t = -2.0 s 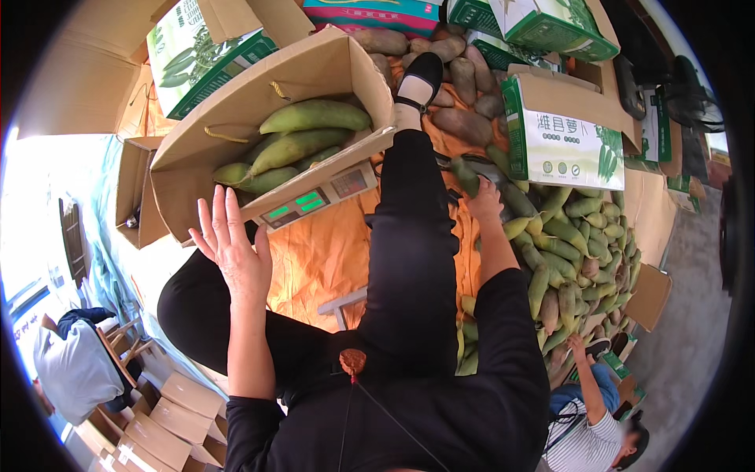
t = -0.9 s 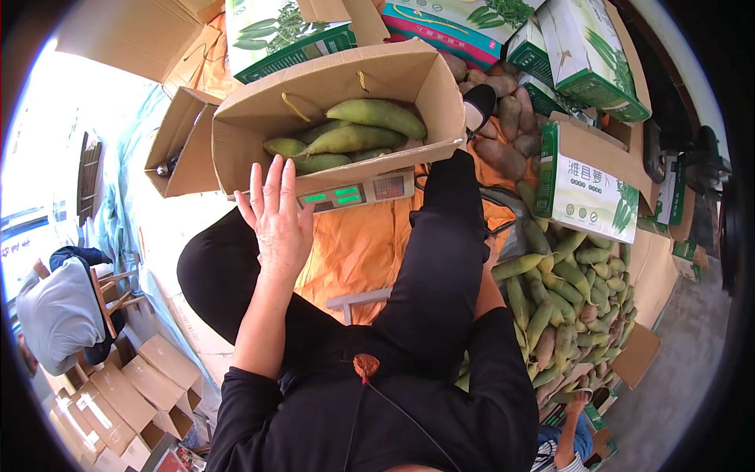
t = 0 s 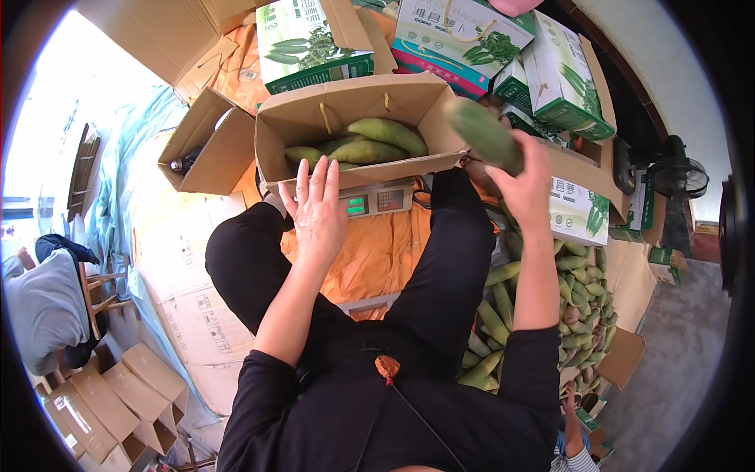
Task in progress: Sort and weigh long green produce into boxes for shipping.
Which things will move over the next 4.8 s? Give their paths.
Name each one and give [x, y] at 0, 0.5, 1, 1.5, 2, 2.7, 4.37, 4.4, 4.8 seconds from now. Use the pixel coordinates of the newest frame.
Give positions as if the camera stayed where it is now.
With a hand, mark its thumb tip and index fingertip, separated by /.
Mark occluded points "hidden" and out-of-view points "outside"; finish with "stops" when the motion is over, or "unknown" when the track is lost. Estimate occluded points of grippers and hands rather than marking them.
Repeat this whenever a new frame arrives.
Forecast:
long green radish with thin root: [484, 133] [336, 141] [347, 138] stops
pale green radish: hidden hidden hidden hidden hidden hidden [501, 362] [510, 371] [530, 291]
right hand: [493, 166]/[512, 136] [360, 153]/[357, 125] [468, 133]/[472, 121] [473, 134]/[475, 127] [468, 130]/[468, 125] [451, 135]/[459, 136] [522, 351]/[523, 349] [525, 355]/[527, 351] [553, 305]/[556, 296]

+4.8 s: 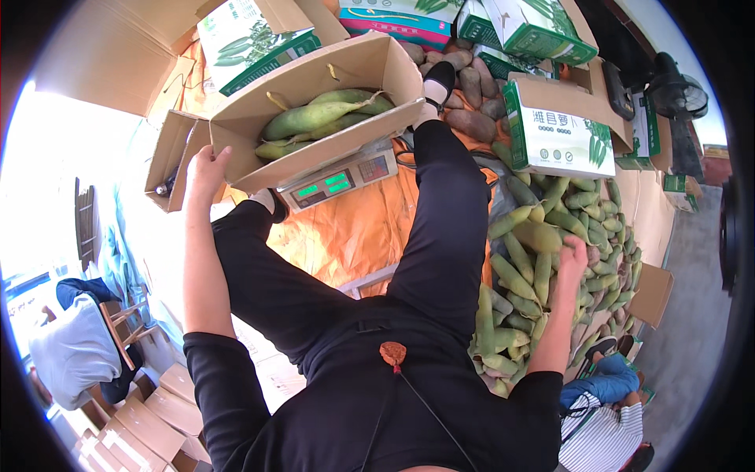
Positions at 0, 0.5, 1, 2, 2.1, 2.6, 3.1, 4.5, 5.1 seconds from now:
open cardboard produce box with yellow handles: [316, 114] [314, 112] [304, 118] [302, 116] [302, 114] [224, 126] [158, 272] [244, 370] [247, 374]
pale green radish: [539, 236] [367, 63] [302, 150] [302, 150] [302, 150] [302, 150] [302, 150] hidden hidden
left hand: [228, 148]/[218, 159] [230, 150]/[222, 154] [230, 154]/[221, 159] [233, 157]/[223, 165] [233, 153]/[225, 161] [179, 169]/[181, 175] [154, 334]/[156, 333] [272, 309]/[264, 295] [293, 355]/[291, 349]
right hand: [565, 248]/[567, 239] [405, 19]/[399, 8] [350, 74]/[346, 64] [413, 86]/[422, 89] [418, 86]/[426, 90] [362, 47]/[383, 55] [189, 189]/[202, 182] [371, 108]/[368, 111] [520, 134]/[519, 137]

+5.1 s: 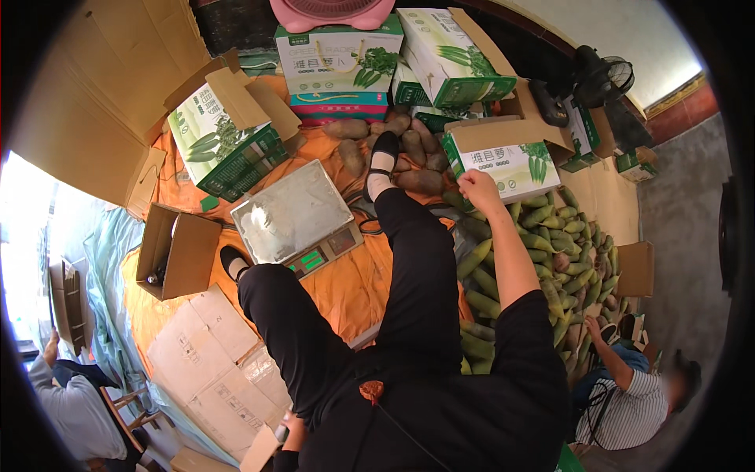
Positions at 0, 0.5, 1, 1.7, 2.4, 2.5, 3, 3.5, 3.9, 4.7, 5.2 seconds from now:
open cardboard produce box with yellow handles: [262, 448] hidden hidden hidden outside outside hidden hidden hidden hidden hidden
green and white cardboard produce box: [505, 159] [498, 157] [502, 158] [510, 174] [401, 115] [333, 123] [253, 193] [255, 208] [280, 217] [286, 208] [284, 207]
left hand: [303, 424]/[299, 420] [258, 376]/[259, 371] [234, 267]/[232, 256] [223, 295]/[222, 283] [225, 287]/[220, 271] [226, 277]/[217, 254] [210, 253]/[201, 240] [242, 269]/[223, 238] [257, 265]/[252, 242] [260, 252]/[252, 242] [266, 249]/[262, 240]
right hand: [461, 181]/[461, 183] [454, 174]/[454, 174] [450, 150]/[456, 129] [476, 198]/[478, 194] [470, 111]/[469, 101] [369, 120]/[388, 125] [234, 258]/[231, 234] [334, 192]/[331, 197] [386, 178]/[385, 175] [451, 333]/[450, 326] [452, 324]/[453, 322]

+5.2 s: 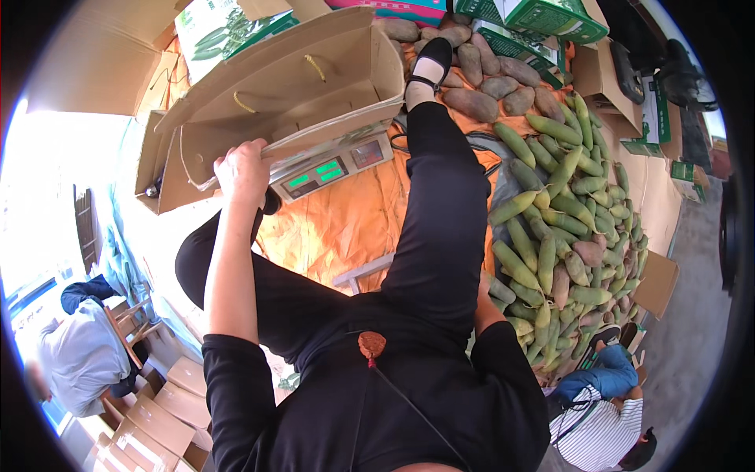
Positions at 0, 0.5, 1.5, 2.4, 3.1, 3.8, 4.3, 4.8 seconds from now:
slender dark green radish: hidden [529, 191] [284, 124] stops
thick green radish: hidden hidden hidden hidden hidden hidden [516, 100] [343, 106]
left hand: [267, 159]/[264, 147] [268, 158]/[269, 148] [275, 162]/[270, 154] [260, 165]/[256, 153] [264, 169]/[257, 156] [268, 169]/[263, 160] stops
right hand: [472, 266]/[474, 263] [518, 197]/[540, 181] [298, 115]/[284, 95] [428, 243]/[430, 245] [456, 226]/[475, 221] [462, 231]/[474, 214] [529, 116]/[561, 83] [277, 120]/[274, 105]

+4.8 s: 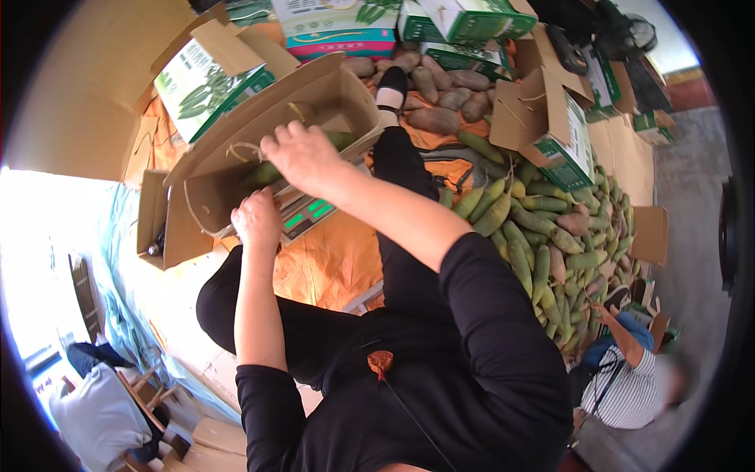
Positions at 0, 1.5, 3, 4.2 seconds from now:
green and white cardboard produce box: [277, 144] [303, 134] [273, 148] [272, 146]
thick green radish: [330, 142] [345, 154] hidden hidden
green radish with pale tip: hidden hidden [288, 122] [309, 144]
left hand: [275, 202]/[269, 202] [292, 195]/[287, 189] [276, 202]/[269, 200] [267, 210]/[260, 202]
right hand: [278, 157]/[274, 145] [440, 227]/[434, 218] [299, 134]/[290, 122] [441, 237]/[448, 227]

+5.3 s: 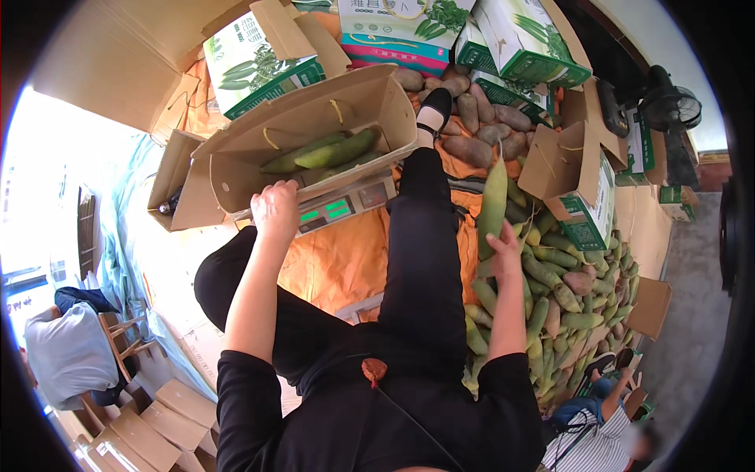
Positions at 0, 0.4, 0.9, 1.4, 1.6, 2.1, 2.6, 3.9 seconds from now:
long tapered green radish: [493, 206] [394, 128] [316, 157] [315, 170] stops
plump green radish with long root: [512, 257] [512, 257] [512, 257] [512, 257] [512, 257] [499, 253] [496, 257] [333, 138]
right hand: [488, 236]/[496, 215] [434, 170]/[434, 125] [350, 141]/[337, 109] [463, 238]/[464, 230] [455, 278]/[457, 273] [502, 257]/[521, 261] [497, 254]/[510, 259] [362, 148]/[347, 111]

